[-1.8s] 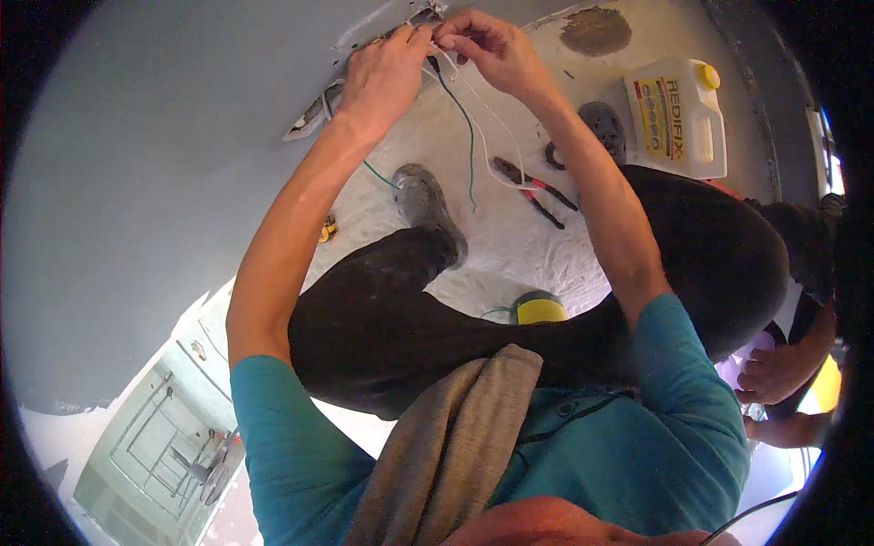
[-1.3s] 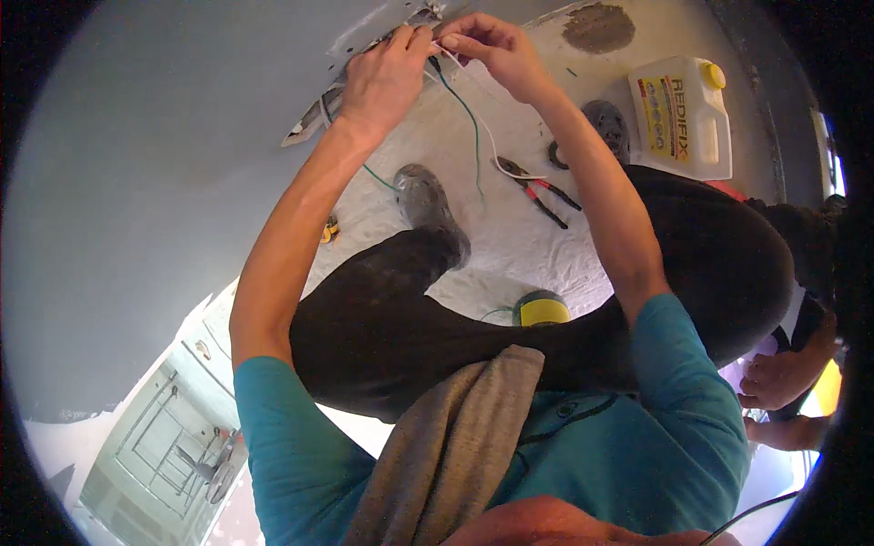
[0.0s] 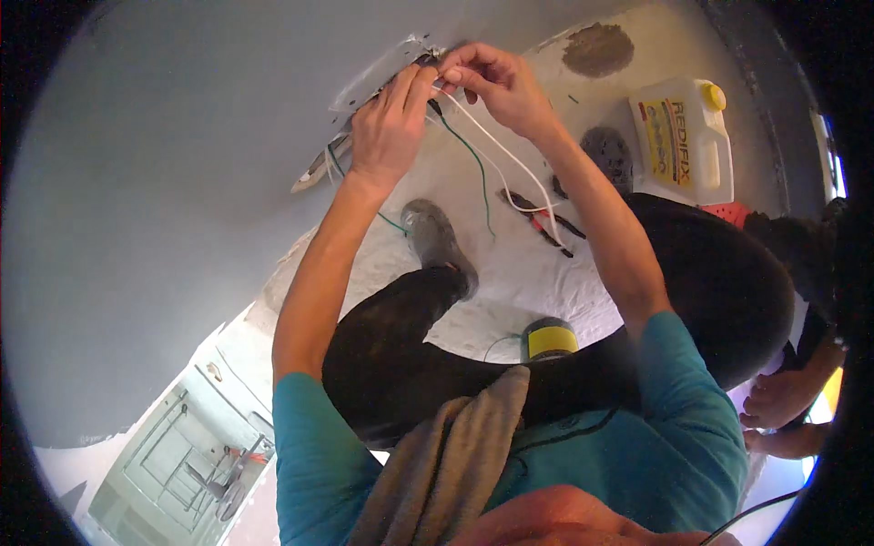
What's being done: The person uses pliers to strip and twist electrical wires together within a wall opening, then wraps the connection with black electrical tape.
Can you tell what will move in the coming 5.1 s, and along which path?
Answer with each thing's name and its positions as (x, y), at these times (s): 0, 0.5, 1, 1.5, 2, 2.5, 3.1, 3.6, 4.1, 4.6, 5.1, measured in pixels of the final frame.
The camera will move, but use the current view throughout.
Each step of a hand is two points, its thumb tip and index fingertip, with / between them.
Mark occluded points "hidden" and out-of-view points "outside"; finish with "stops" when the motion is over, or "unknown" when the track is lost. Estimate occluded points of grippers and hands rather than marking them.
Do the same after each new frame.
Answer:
white electrical wire: (512, 157) (521, 170) (540, 151) (535, 151) (588, 112) (570, 80) (586, 79) (584, 84) (586, 68) (581, 69) (583, 76)
right hand: (450, 73)/(445, 71) (449, 90)/(452, 84) (462, 85)/(463, 78) (457, 89)/(458, 80) (453, 85)/(461, 76) (461, 81)/(458, 78) (457, 84)/(455, 78) (451, 90)/(458, 86) (457, 76)/(463, 79) (454, 74)/(458, 82) (455, 74)/(456, 85)

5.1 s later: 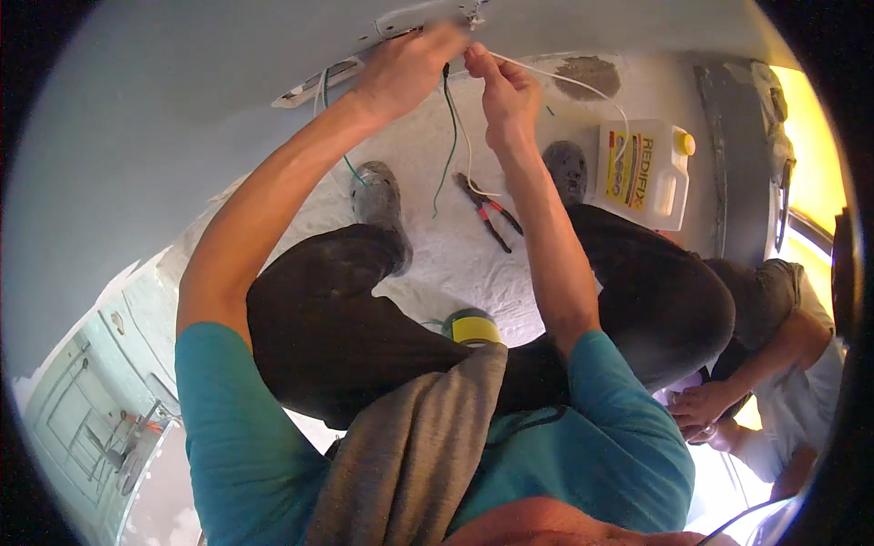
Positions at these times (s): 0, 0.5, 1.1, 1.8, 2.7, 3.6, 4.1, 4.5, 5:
white electrical wire: (590, 89) (580, 90) (572, 101) (562, 113) (555, 153) (577, 123) (570, 172) (575, 164) (572, 145)
right hand: (477, 48)/(470, 59) (475, 49)/(467, 59) (479, 50)/(469, 55) (474, 66)/(479, 51) (476, 51)/(482, 50) (473, 60)/(479, 42) (470, 58)/(475, 54) (474, 51)/(478, 57) (476, 49)/(470, 64)

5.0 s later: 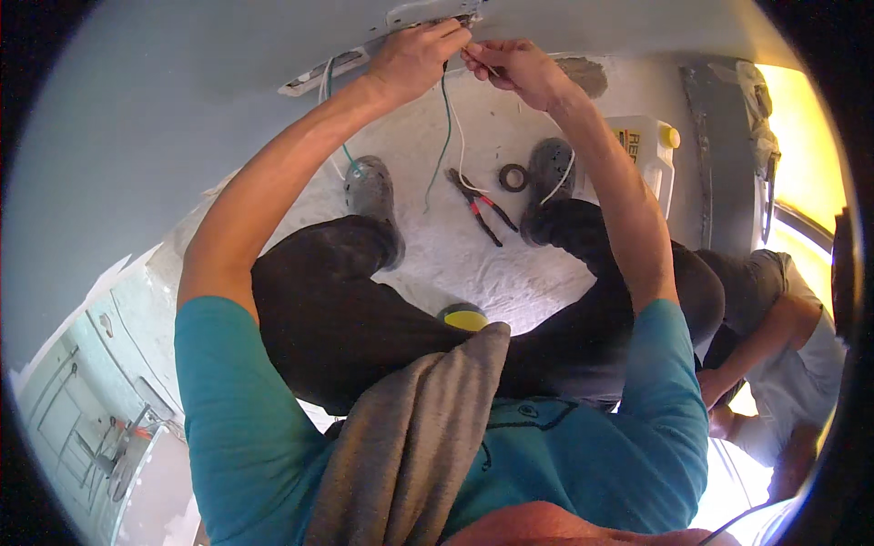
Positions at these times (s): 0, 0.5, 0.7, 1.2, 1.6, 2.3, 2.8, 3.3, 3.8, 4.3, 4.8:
red and black pliers: (478, 202) (478, 202) (480, 204) (474, 205) (491, 220) (496, 126) (502, 121) (500, 113) (502, 115) (512, 112) (546, 89)
white electrical wire: (563, 136) (531, 105) (537, 106) (528, 101) (537, 103) (540, 102) (537, 106) (534, 106) (538, 113) (542, 122) (547, 130)
left hand: (442, 49)/(462, 38) (444, 44)/(460, 36) (445, 43)/(467, 35) (444, 45)/(463, 41) (447, 46)/(466, 37) (447, 42)/(468, 31) (463, 46)/(471, 33) (461, 44)/(471, 28) (460, 44)/(469, 28) (451, 42)/(470, 29) (444, 43)/(470, 28)
right hand: (473, 45)/(466, 60) (477, 204)/(490, 200) (478, 240)/(495, 215) (490, 231)/(498, 204) (499, 243)/(507, 236) (496, 148)/(496, 137) (497, 139)/(506, 120) (497, 133)/(505, 112) (498, 131)/(496, 131) (520, 129)/(502, 141) (575, 120)/(570, 71)

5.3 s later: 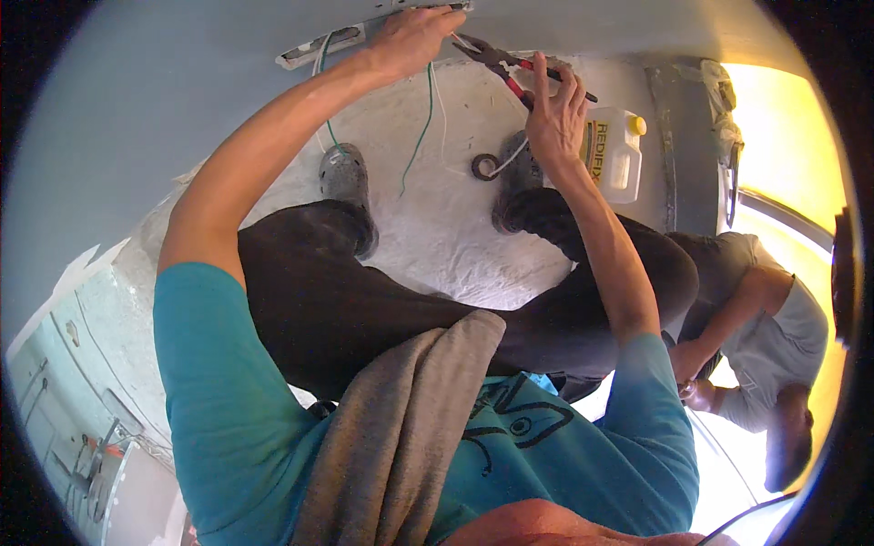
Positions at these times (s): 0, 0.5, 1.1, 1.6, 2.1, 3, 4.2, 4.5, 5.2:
red and black pliers: (519, 74) (517, 75) (512, 73) (520, 78) (512, 75) (503, 90) (480, 85) (480, 80) (472, 83)
white electrical wire: (519, 116) (517, 113) (525, 115) (517, 97) (523, 107) (524, 118) (532, 107) stops
left hand: (460, 18)/(443, 33) (459, 19)/(439, 33) (450, 15)/(444, 26) (461, 18)/(452, 28) (451, 20)/(445, 25) (428, 32)/(448, 23) (443, 29)/(449, 26) (438, 30)/(450, 27) (435, 27)/(449, 27)
right hand: (542, 97)/(539, 56) (540, 91)/(536, 55) (538, 99)/(525, 67) (528, 95)/(530, 66) (528, 97)/(524, 64) (506, 106)/(494, 114) (483, 97)/(496, 64) (478, 94)/(494, 62) (469, 87)/(483, 64)

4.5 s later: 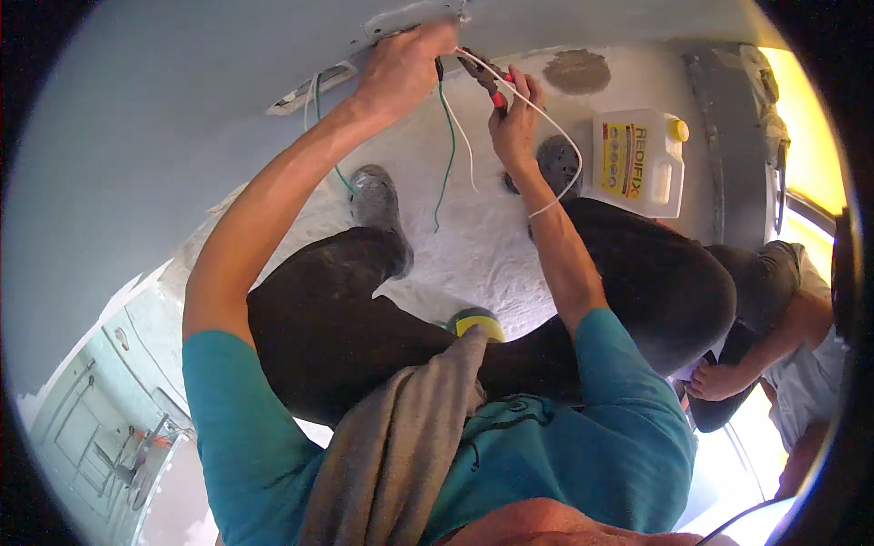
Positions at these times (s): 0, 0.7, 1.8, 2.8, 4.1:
red and black pliers: (501, 90) (493, 94) (526, 103) (502, 140) (491, 111)
white electrical wire: (553, 123) (552, 119) (533, 165) (541, 111) (573, 92)
right hand: (502, 104)/(513, 69) (491, 98)/(501, 72) (522, 101)/(515, 133) (501, 161)/(506, 132) (486, 117)/(502, 88)

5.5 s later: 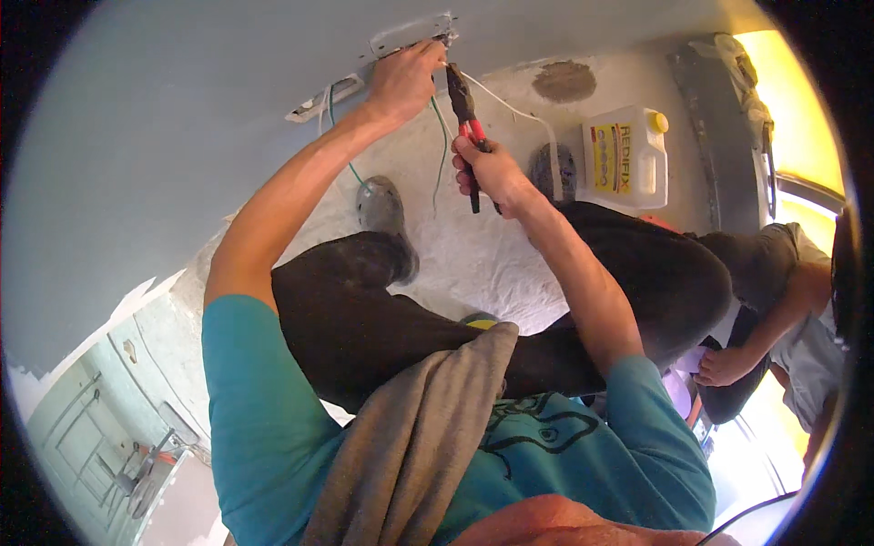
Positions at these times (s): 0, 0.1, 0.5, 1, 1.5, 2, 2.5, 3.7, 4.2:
red and black pliers: (470, 128) (476, 126) (484, 119) (496, 166) (477, 215) (462, 239) (450, 255) (506, 229) (506, 229)
white electrical wire: (527, 116) (543, 97) (522, 114) (515, 110) (529, 106) (486, 153) (472, 165) (481, 149) (478, 151)
left hand: (429, 65)/(438, 59) (429, 65)/(438, 59) (437, 64)/(443, 59) (428, 72)/(440, 60) (454, 71)/(457, 71) (414, 62)/(425, 71) (415, 66)/(423, 76) (493, 152)/(494, 150) (449, 97)/(442, 89)
right hand: (458, 139)/(458, 155) (467, 137)/(461, 150) (476, 121)/(471, 144) (490, 175)/(483, 185) (472, 231)/(482, 231) (462, 253)/(470, 251) (461, 271)/(463, 266) (518, 216)/(513, 193) (509, 201)/(498, 184)

